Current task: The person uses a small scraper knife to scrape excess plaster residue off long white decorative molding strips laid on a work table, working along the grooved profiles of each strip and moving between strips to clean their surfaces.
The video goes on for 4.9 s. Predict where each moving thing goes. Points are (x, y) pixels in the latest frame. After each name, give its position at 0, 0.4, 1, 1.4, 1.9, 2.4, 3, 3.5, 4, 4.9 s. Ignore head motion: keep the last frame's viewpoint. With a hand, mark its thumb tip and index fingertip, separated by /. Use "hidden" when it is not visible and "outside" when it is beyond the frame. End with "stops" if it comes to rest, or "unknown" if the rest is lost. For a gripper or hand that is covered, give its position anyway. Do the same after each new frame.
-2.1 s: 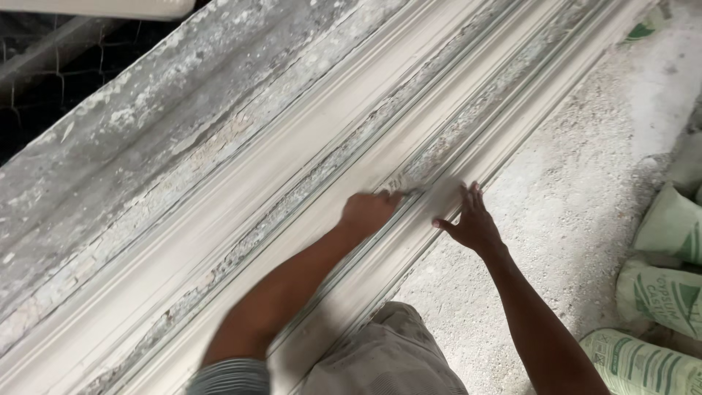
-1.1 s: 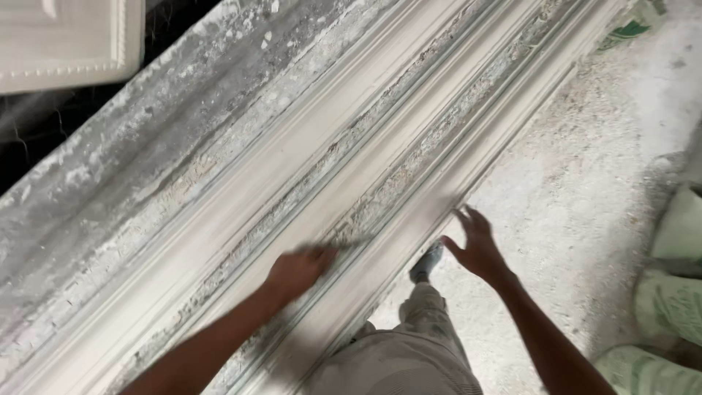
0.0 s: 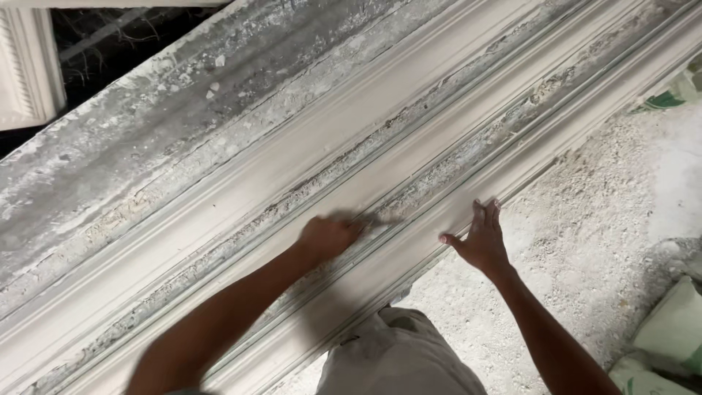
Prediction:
small scraper knife with purple handle: (371, 223) (384, 232) (364, 243) (469, 167) (411, 212) (475, 162) (572, 95) (591, 73) (636, 37) (583, 116)
left hand: (355, 237)/(361, 222) (363, 243)/(374, 229) (356, 255)/(359, 235) (458, 177)/(455, 170) (383, 228)/(396, 210) (448, 173)/(462, 160) (549, 101)/(555, 91) (572, 83)/(580, 74) (616, 43)/(616, 40) (583, 130)/(575, 114)
right hand: (440, 239)/(480, 202) (441, 240)/(480, 203) (439, 246)/(474, 212) (471, 243)/(474, 216) (520, 178)/(553, 145) (539, 173)/(558, 146) (610, 119)/(625, 101) (624, 97)/(655, 74) (620, 99)/(652, 73) (632, 86)/(657, 63)

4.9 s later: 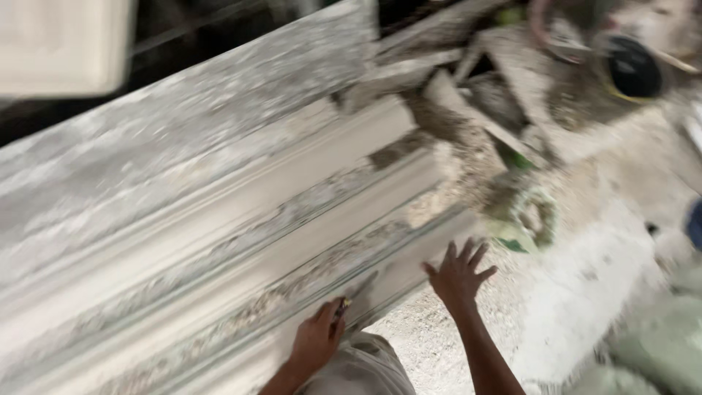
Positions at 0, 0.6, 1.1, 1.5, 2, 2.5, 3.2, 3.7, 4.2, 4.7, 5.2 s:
small scraper knife with purple handle: (349, 301) outside outside outside outside outside outside outside outside outside outside
left hand: (344, 318)/(342, 297) outside outside outside outside outside outside outside outside outside outside
right hand: (421, 263)/(451, 240) (254, 337)/(265, 327) outside outside outside outside outside outside outside outside outside

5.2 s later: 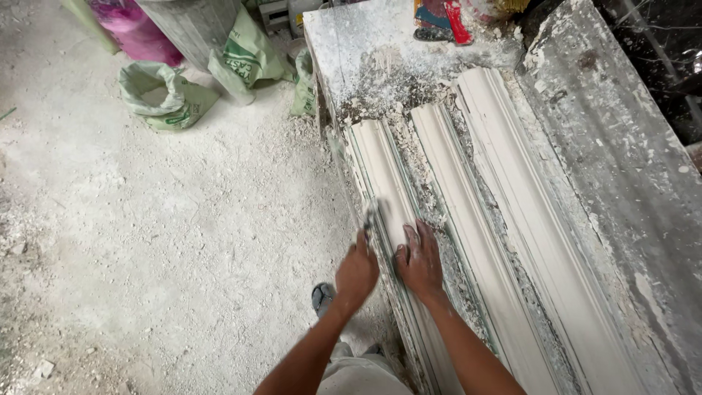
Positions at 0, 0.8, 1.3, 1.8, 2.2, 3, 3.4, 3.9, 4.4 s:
small scraper knife with purple handle: (367, 222) (357, 186) (356, 194) (352, 173) (344, 152) (361, 280) (384, 277) (393, 295) (401, 334)
left hand: (370, 247)/(359, 227) (360, 212)/(351, 196) (351, 214)/(343, 195) (349, 189)/(341, 172) (348, 164)/(341, 151) (345, 292)/(349, 277) (364, 272)/(375, 279) (372, 289)/(381, 293) (381, 322)/(395, 336)
right hand: (404, 246)/(409, 225) (403, 249)/(410, 229) (404, 252)/(411, 231) (406, 253)/(412, 233) (404, 253)/(411, 232) (422, 350)/(435, 333) outside outside outside

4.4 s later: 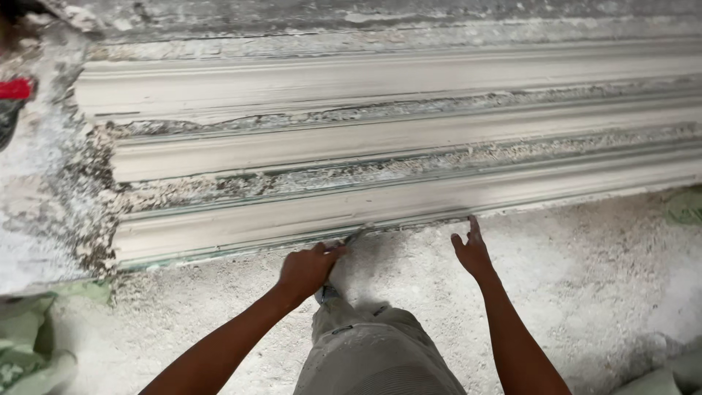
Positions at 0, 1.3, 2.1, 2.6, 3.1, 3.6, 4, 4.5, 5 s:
small scraper knife with purple handle: (349, 241) (459, 216) (480, 227) (506, 217) (584, 198) (536, 206) (598, 202) (607, 203) (608, 201)
left hand: (336, 259)/(350, 247) (444, 230)/(451, 221) (473, 240)/(483, 227) (494, 232)/(500, 224) (574, 209)/(579, 203) (531, 218)/(533, 209) (583, 218)/(591, 210) (595, 219)/(600, 211) (602, 217)/(605, 208)
right hand: (448, 230)/(471, 206) (529, 239)/(523, 231) (548, 252)/(541, 243) (552, 249)/(544, 241) (584, 242)/(574, 232) (618, 250)/(607, 242) (628, 234)/(617, 227) (635, 233)/(623, 227) (652, 228)/(641, 222)

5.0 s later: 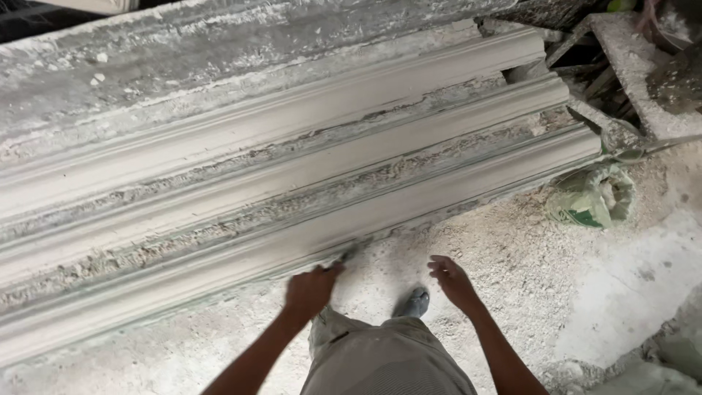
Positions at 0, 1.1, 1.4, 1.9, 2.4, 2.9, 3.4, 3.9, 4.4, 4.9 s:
small scraper knife with purple handle: (344, 258) (371, 248) (376, 249) (371, 246) (381, 242) (437, 221) (450, 217) (449, 219) (451, 217) (476, 213)
left hand: (334, 280)/(344, 266) (363, 264)/(370, 256) (361, 266)/(373, 255) (370, 263)/(376, 252) (381, 256)/(386, 249) (427, 238)/(431, 231) (444, 231)/(449, 230) (437, 231)/(450, 224) (441, 230)/(445, 226) (466, 225)/(473, 219)
right hand: (437, 268)/(433, 260) (482, 245)/(475, 238) (475, 247)/(467, 241) (459, 243)/(451, 238) (467, 243)/(460, 236) (475, 242)/(466, 235) (490, 246)/(481, 240) (498, 252)/(489, 245) (486, 242)/(479, 238) (491, 243)/(483, 238)

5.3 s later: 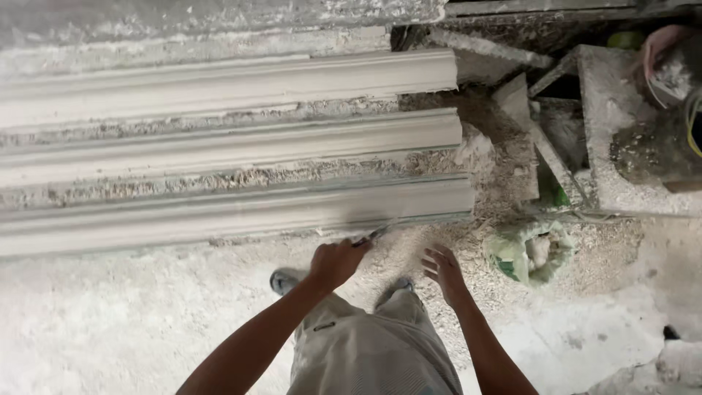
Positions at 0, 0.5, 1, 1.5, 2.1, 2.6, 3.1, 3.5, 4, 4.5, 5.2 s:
small scraper knife with purple handle: (369, 238) (377, 234) (395, 237) (413, 232) (430, 233) (447, 230) (437, 256) (347, 270) (359, 241) (337, 238) (329, 242)
left hand: (354, 255)/(367, 246) (356, 253)/(365, 245) (381, 251)/(389, 243) (412, 251)/(419, 242) (423, 248)/(427, 241) (428, 252)/(431, 239) (433, 273)/(430, 252) (357, 283)/(350, 282) (368, 244)/(370, 243) (354, 238)/(364, 241) (337, 239)/(347, 242)
right hand: (435, 251)/(432, 244) (438, 244)/(430, 240) (450, 237)/(444, 229) (462, 231)/(464, 215) (481, 240)/(478, 232) (468, 242)/(459, 241) (458, 247)/(451, 246) (435, 244)/(432, 246) (386, 224)/(374, 194) (379, 225)/(366, 195) (381, 225)/(368, 196)

